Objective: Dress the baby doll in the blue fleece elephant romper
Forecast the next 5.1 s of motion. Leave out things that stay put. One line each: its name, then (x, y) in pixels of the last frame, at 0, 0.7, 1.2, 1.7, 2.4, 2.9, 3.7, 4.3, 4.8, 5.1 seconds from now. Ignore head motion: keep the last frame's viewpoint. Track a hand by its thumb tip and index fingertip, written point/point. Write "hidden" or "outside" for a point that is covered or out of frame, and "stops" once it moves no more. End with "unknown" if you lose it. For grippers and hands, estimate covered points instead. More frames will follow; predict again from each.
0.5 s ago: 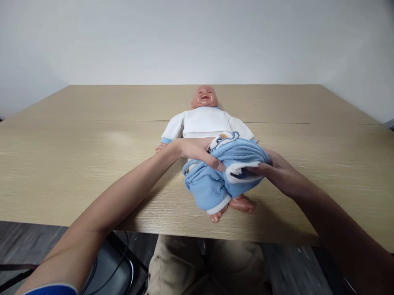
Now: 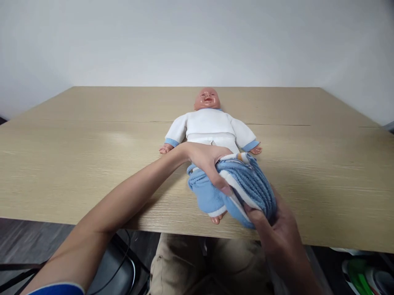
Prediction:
blue fleece elephant romper: (235, 184) (244, 204) (237, 202) (229, 199) (229, 174) (218, 176) (213, 167) (210, 159) (209, 157) (209, 156)
left hand: (222, 195)/(233, 189) (248, 198)/(240, 184) (245, 200)/(238, 178) (238, 192)/(235, 168) (229, 179)/(227, 170) (206, 177)/(209, 162) (189, 161)/(189, 158) (193, 139)/(193, 140) (190, 133)/(186, 141) (187, 128)/(188, 137)
right hand: (245, 203)/(242, 188) (262, 210)/(265, 204) (252, 201)/(249, 192) unknown

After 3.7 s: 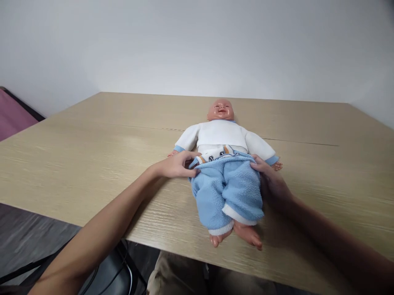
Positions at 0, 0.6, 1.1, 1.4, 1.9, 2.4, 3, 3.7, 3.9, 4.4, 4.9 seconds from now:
baby doll in white top: (222, 141) (222, 141) (222, 141) (222, 141) (222, 141) (222, 141) (222, 141) (222, 141) (222, 141) (222, 141) (222, 127)
blue fleece elephant romper: (225, 184) (223, 176) (220, 172) (220, 170) (220, 172) (220, 171) (219, 172) (220, 173) (220, 171) stops
left hand: (200, 174)/(199, 170) (207, 153)/(206, 153) (203, 145)/(198, 152) (200, 140)/(200, 148) (197, 147)/(200, 149) (199, 138)/(195, 143) (199, 141)/(195, 144) (195, 149)/(194, 150) (196, 145)/(197, 146) (200, 144)/(202, 144) (199, 149)/(200, 151)
right hand: (249, 164)/(247, 163) (249, 159)/(249, 162) (241, 151)/(241, 156) (247, 148)/(238, 147) (246, 150)/(237, 148) (251, 144)/(249, 148) (246, 149)/(244, 154) (244, 151)/(239, 153) (249, 146)/(239, 145) (249, 149)/(247, 147) (248, 149)/(251, 155)

